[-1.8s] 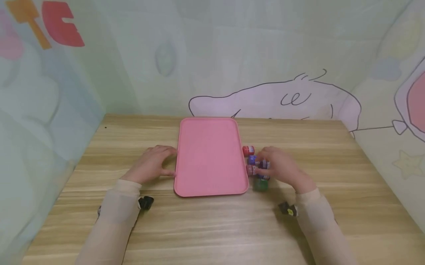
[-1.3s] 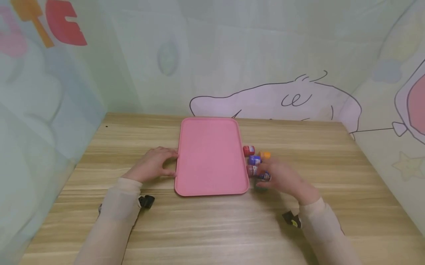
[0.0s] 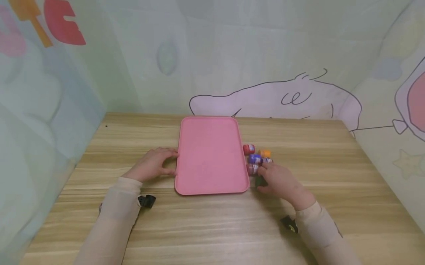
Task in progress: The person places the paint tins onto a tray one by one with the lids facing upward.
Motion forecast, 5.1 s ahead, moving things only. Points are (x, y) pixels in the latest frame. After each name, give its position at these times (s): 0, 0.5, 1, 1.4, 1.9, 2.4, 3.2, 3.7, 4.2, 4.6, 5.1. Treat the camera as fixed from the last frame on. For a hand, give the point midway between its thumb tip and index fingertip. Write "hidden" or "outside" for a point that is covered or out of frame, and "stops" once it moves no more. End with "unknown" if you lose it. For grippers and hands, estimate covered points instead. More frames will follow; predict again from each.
green paint tin: (261, 181) (260, 178) (249, 177) (241, 178) (231, 180) (224, 183) stops
right hand: (251, 182) (250, 179) (240, 177) (232, 178) (223, 179) (216, 182) (216, 181) (220, 178) (227, 174) (235, 168) (241, 169)

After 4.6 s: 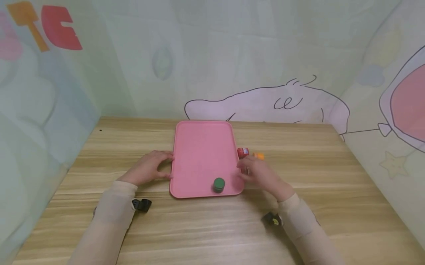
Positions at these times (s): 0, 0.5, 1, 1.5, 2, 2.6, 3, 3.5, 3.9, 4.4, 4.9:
brown paint tin: (247, 170) (247, 170) (246, 170) (245, 171) (245, 170) (245, 170) (245, 169) (241, 171) (236, 172) (232, 173) (228, 173)
right hand: (230, 171) (236, 172) (237, 173) (236, 173) (236, 172) (238, 172) (238, 171) (232, 173) (229, 174) (225, 174) (222, 173)

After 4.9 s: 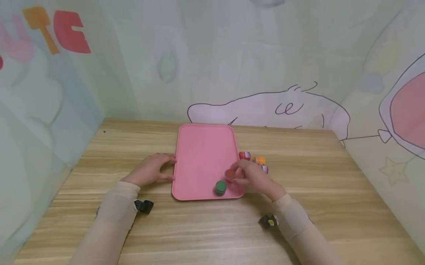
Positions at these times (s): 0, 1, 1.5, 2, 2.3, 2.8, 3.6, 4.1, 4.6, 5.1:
brown paint tin: (230, 175) (221, 175) stops
right hand: (224, 175) (213, 175) (213, 176) (214, 175) (216, 174) (222, 171) (230, 167) (237, 166) stops

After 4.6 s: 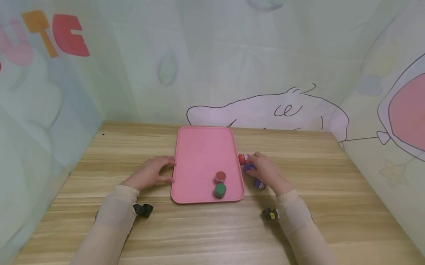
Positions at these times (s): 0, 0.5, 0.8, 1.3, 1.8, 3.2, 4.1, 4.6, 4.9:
blue paint tin: (249, 168) (248, 169) (248, 169) (248, 168) (247, 167) (242, 166) (235, 168) (233, 168) (230, 168)
right hand: (239, 167) (239, 168) (238, 168) (238, 168) (239, 168) (234, 167) (227, 168) (225, 168) (222, 168)

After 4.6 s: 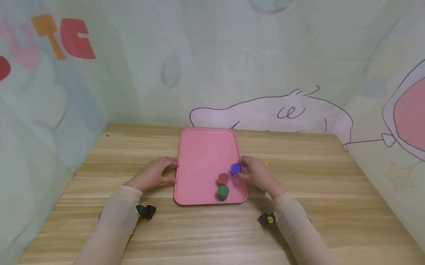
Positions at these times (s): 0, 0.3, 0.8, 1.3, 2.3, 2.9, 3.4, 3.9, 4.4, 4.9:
blue paint tin: (236, 169) (233, 169) (228, 169) (225, 169) stops
right hand: (228, 170) (225, 169) (220, 169) (217, 169) (218, 168) (222, 167) (228, 168) (232, 165) (237, 161) (237, 161)

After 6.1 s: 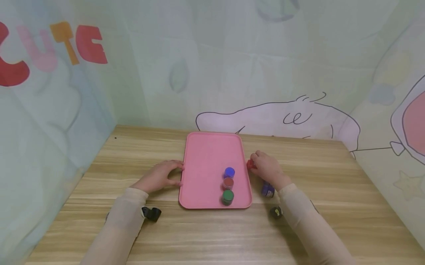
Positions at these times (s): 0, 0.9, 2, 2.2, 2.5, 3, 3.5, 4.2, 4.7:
red paint tin: (251, 164) (251, 164) (240, 163) (238, 163) (235, 163) (231, 163) stops
right hand: (242, 166) (242, 166) (232, 164) (229, 165) (227, 166) stops

